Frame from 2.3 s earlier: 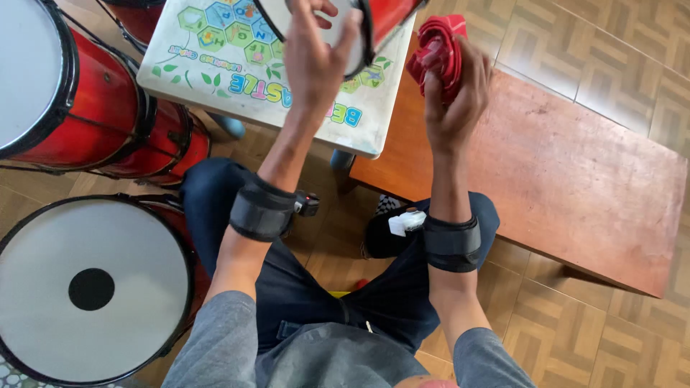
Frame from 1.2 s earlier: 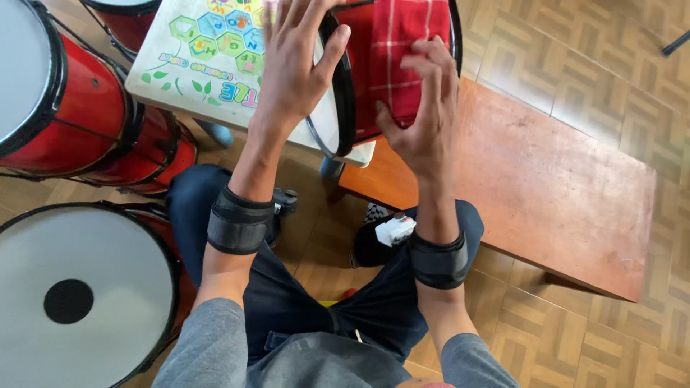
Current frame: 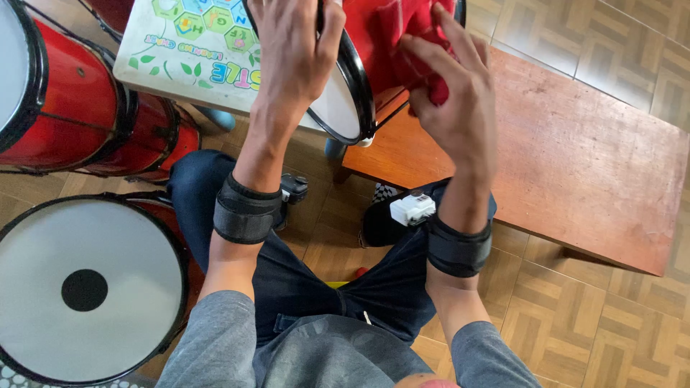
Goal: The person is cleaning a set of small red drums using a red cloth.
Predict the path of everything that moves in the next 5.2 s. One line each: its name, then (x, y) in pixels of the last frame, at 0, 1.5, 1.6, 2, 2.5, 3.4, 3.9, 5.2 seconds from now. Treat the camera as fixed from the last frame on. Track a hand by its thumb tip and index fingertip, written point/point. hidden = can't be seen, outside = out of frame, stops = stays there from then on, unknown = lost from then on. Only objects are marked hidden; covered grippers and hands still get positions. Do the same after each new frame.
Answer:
small red drum with black rims: (361, 48) hidden hidden (369, 46) (369, 46) (361, 39) (353, 41) (387, 59)
red checked cloth: (415, 41) (423, 64) (428, 53) (427, 57) (400, 101) (405, 53) (404, 67) (415, 48)
right hand: (417, 92)/(407, 50) (426, 104)/(417, 75) (430, 94)/(426, 60) (424, 103)/(420, 57) (412, 126)/(399, 99) (410, 82)/(408, 48) (411, 98)/(399, 59) (410, 92)/(416, 54)

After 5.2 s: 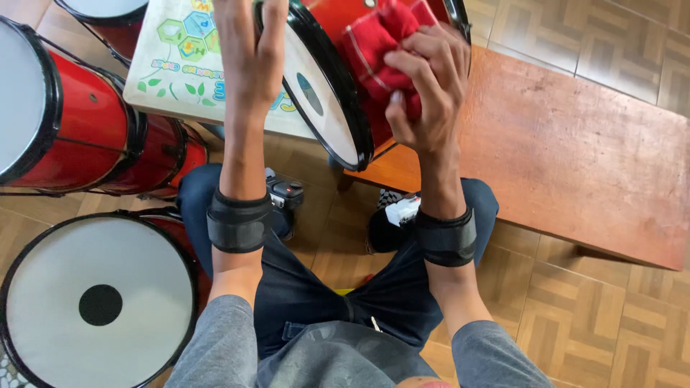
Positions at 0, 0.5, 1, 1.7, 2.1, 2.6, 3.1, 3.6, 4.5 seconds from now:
small red drum with black rims: (367, 65) (357, 57) (342, 52) (338, 52) (331, 53) (326, 47) (330, 49) (320, 50) (326, 53)
red checked cloth: (390, 52) (371, 80) (358, 41) (376, 27) (355, 53) (380, 74) (387, 87) (363, 63) (393, 69)
left hand: (285, 8)/outside (296, 28)/outside (296, 32)/(295, 17) (304, 35)/(305, 31) (288, 22)/(289, 21) (272, 10)/(275, 11) (276, 19)/(274, 19) (268, 15)/(271, 18) (285, 25)/(285, 25)
right hand: (392, 94)/(391, 57) (372, 119)/(371, 93) (359, 82)/(365, 48) (370, 70)/(367, 36) (360, 89)/(354, 54) (366, 103)/(368, 68) (374, 100)/(377, 64) (363, 87)/(361, 52) (395, 82)/(387, 58)

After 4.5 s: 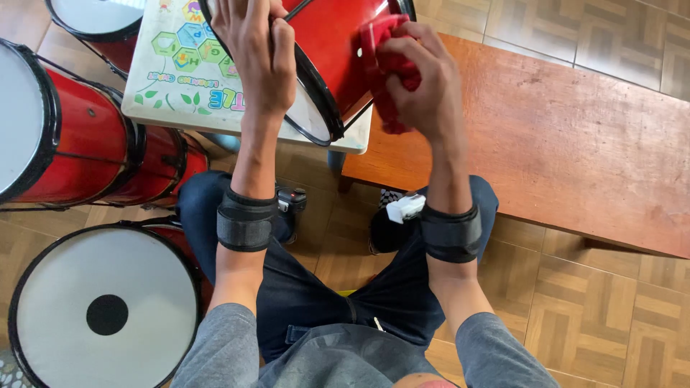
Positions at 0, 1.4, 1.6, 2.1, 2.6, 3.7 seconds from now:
small red drum with black rims: (320, 48) (347, 52) (344, 53) (331, 51) (320, 43) (347, 57)
red checked cloth: (388, 65) (403, 57) (396, 50) (351, 80) (362, 77) (369, 72)
left hand: (278, 21)/(278, 21) (338, 61)/(334, 55) (338, 62)/(334, 49) (299, 37)/(297, 31) (270, 5)/outside (269, 16)/outside
right hand: (390, 77)/(381, 53) (418, 71)/(397, 41) (404, 77)/(387, 46) (370, 97)/(350, 67) (357, 98)/(363, 56) (372, 102)/(369, 72)

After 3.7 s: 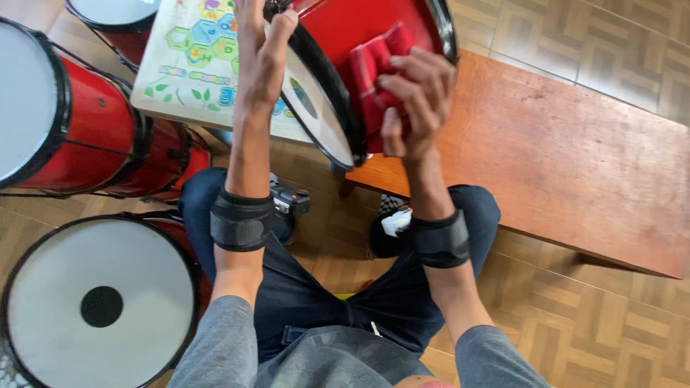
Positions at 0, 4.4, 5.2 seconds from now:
small red drum with black rims: (361, 63) hidden (338, 48)
red checked cloth: (383, 78) (439, 49) (382, 49)
right hand: (383, 107)/(382, 78) (420, 56)/(443, 39) (379, 78)/(377, 36)

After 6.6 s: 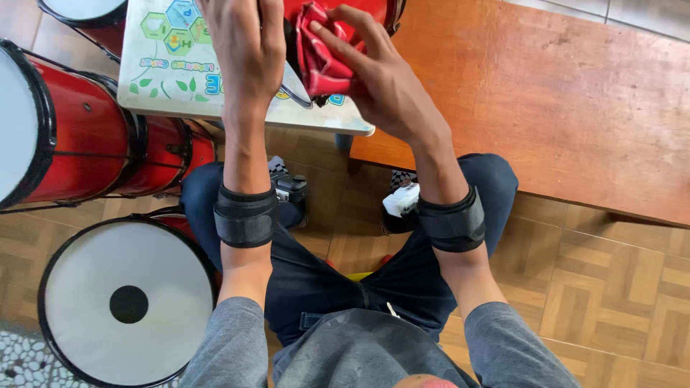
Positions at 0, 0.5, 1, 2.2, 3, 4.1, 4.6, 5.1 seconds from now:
small red drum with black rims: hidden hidden (298, 9) (301, 13) (302, 12) (313, 14) (301, 15) (323, 19)
red checked cloth: (323, 54) (329, 62) (333, 51) (373, 17) (364, 25) (380, 12) (319, 52) (391, 22)
right hand: (355, 74)/(323, 24) (353, 81)/(328, 34) (351, 70)/(340, 25) (360, 35)/(375, 12) (358, 43)/(370, 23) (362, 37)/outside (321, 85)/(314, 26) (378, 33)/outside

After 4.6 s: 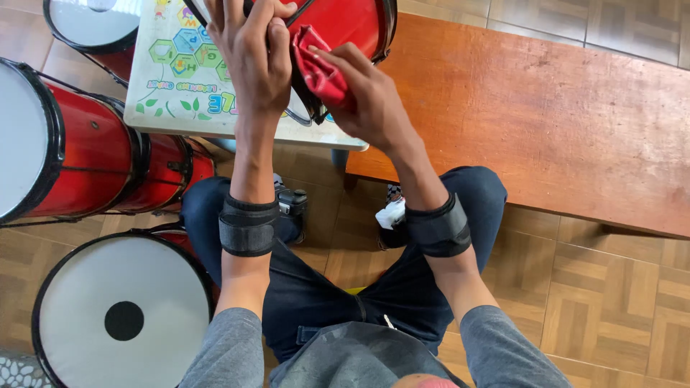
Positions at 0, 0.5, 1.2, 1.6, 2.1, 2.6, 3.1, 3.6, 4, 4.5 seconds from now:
small red drum with black rims: (304, 38) (324, 41) (319, 44) (314, 41) (317, 43) (303, 37) (299, 39) (310, 42) (312, 41) (334, 61)
red checked cloth: (320, 70) (386, 41) (386, 34) (334, 66) (380, 37) (341, 47) (321, 75) (370, 40) (385, 52) (368, 54)
left hand: (276, 22)/(286, 17) (303, 51)/(314, 49) (297, 58)/(308, 55) (295, 49)/(306, 37) (290, 45)/(305, 35) (261, 13)/(264, 11) (259, 14)/(259, 12) (275, 29)/(281, 20) (298, 46)/(297, 16) (244, 17)/(258, 5)
right hand: (323, 100)/(315, 47) (375, 52)/(388, 9) (376, 47)/(388, 16) (336, 78)/(336, 46) (371, 54)/(382, 20) (341, 79)/(339, 40) (328, 86)/(335, 49) (365, 62)/(381, 31) (370, 62)/(373, 31) (359, 75)/(353, 34)

